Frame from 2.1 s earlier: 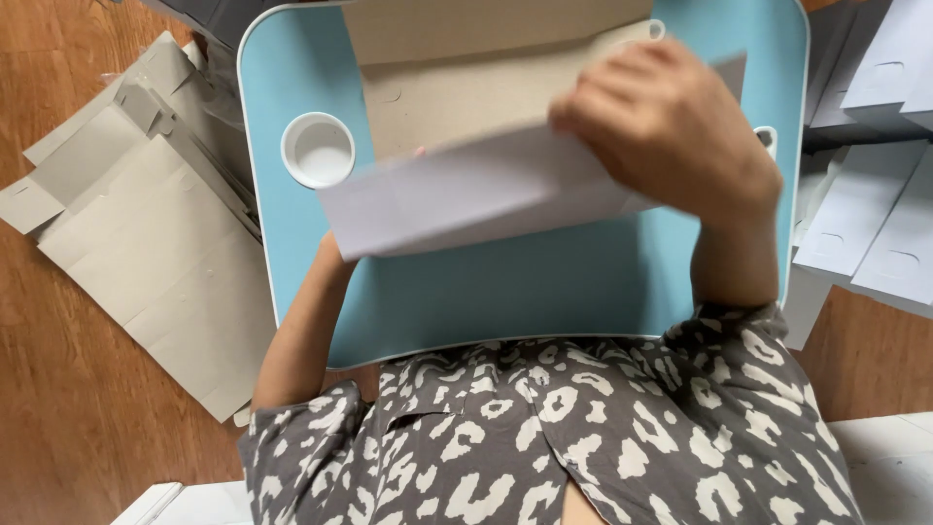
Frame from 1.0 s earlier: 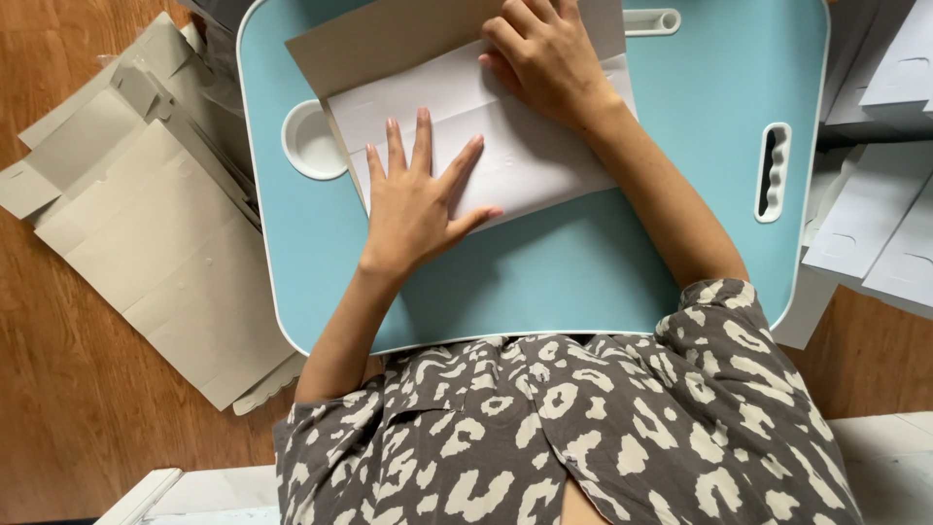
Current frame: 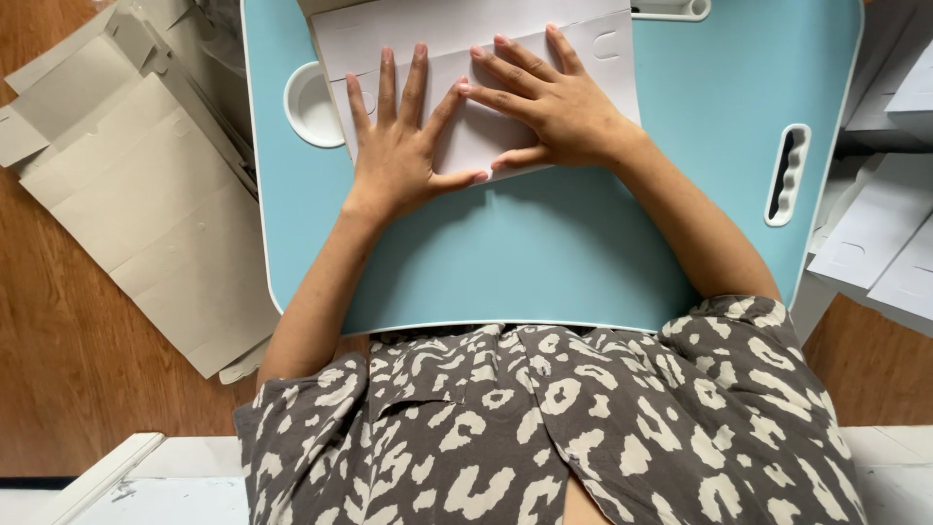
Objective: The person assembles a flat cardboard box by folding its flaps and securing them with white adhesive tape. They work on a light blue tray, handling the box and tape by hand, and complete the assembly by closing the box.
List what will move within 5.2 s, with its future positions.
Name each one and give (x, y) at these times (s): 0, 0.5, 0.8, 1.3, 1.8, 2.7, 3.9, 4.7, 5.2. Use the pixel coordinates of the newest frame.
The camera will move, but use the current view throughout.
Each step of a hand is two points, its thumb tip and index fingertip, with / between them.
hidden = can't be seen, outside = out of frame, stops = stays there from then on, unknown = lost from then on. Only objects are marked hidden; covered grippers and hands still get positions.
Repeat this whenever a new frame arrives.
white and beige cardboard box blank: (469, 70) (474, 76) (472, 76) (477, 80) (480, 77) (518, 64) (563, 71) (610, 79) (617, 88)
left hand: (490, 175)/(466, 78) (481, 184)/(453, 58) (489, 179)/(447, 44) (470, 200)/(464, 61) (427, 207)/(420, 76) (382, 143)/(291, 55) (467, 205)/(445, 196) (495, 213)/(528, 198) (492, 220)/(532, 203)
right hand: (492, 175)/(465, 84) (484, 182)/(454, 57) (474, 191)/(459, 43) (530, 188)/(503, 46) (568, 175)/(564, 34) (670, 93)/(717, 25) (514, 227)/(511, 237) (546, 222)/(542, 237) (548, 219)/(543, 236)

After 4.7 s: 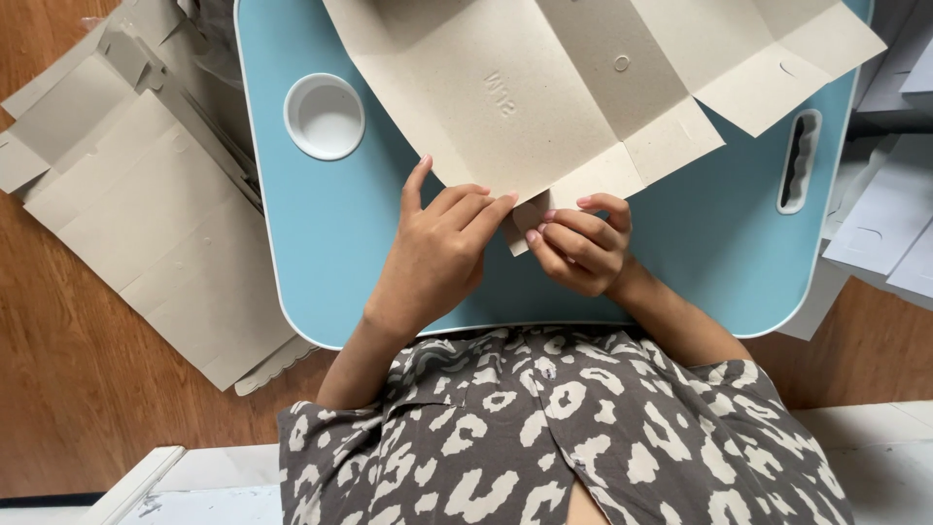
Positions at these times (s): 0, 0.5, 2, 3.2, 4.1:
white and beige cardboard box blank: (590, 73) (598, 82) (583, 81) (524, 90) (536, 108)
left hand: (479, 218)/(512, 202) (478, 225)/(517, 206) (455, 218)/(500, 193) (548, 191)/(558, 184) (557, 200)/(585, 182)
right hand: (532, 225)/(530, 240) (535, 221)/(531, 239) (631, 181)/(651, 152) (564, 189)/(563, 193) (602, 217)/(578, 230)

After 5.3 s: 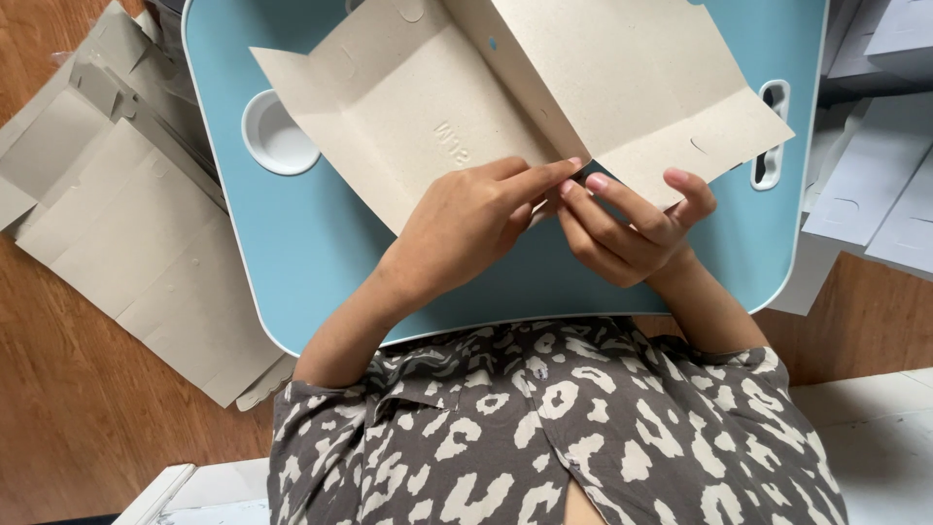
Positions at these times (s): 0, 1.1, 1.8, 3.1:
white and beige cardboard box blank: (513, 90) (471, 81) (408, 100) (384, 119)
left hand: (538, 201)/(574, 169) (500, 206)/(507, 176) (439, 221)/(443, 161) (537, 207)/(539, 192)
right hand: (575, 176)/(566, 183) (513, 157)/(525, 178) (621, 144)/(621, 138) (556, 198)/(561, 219)

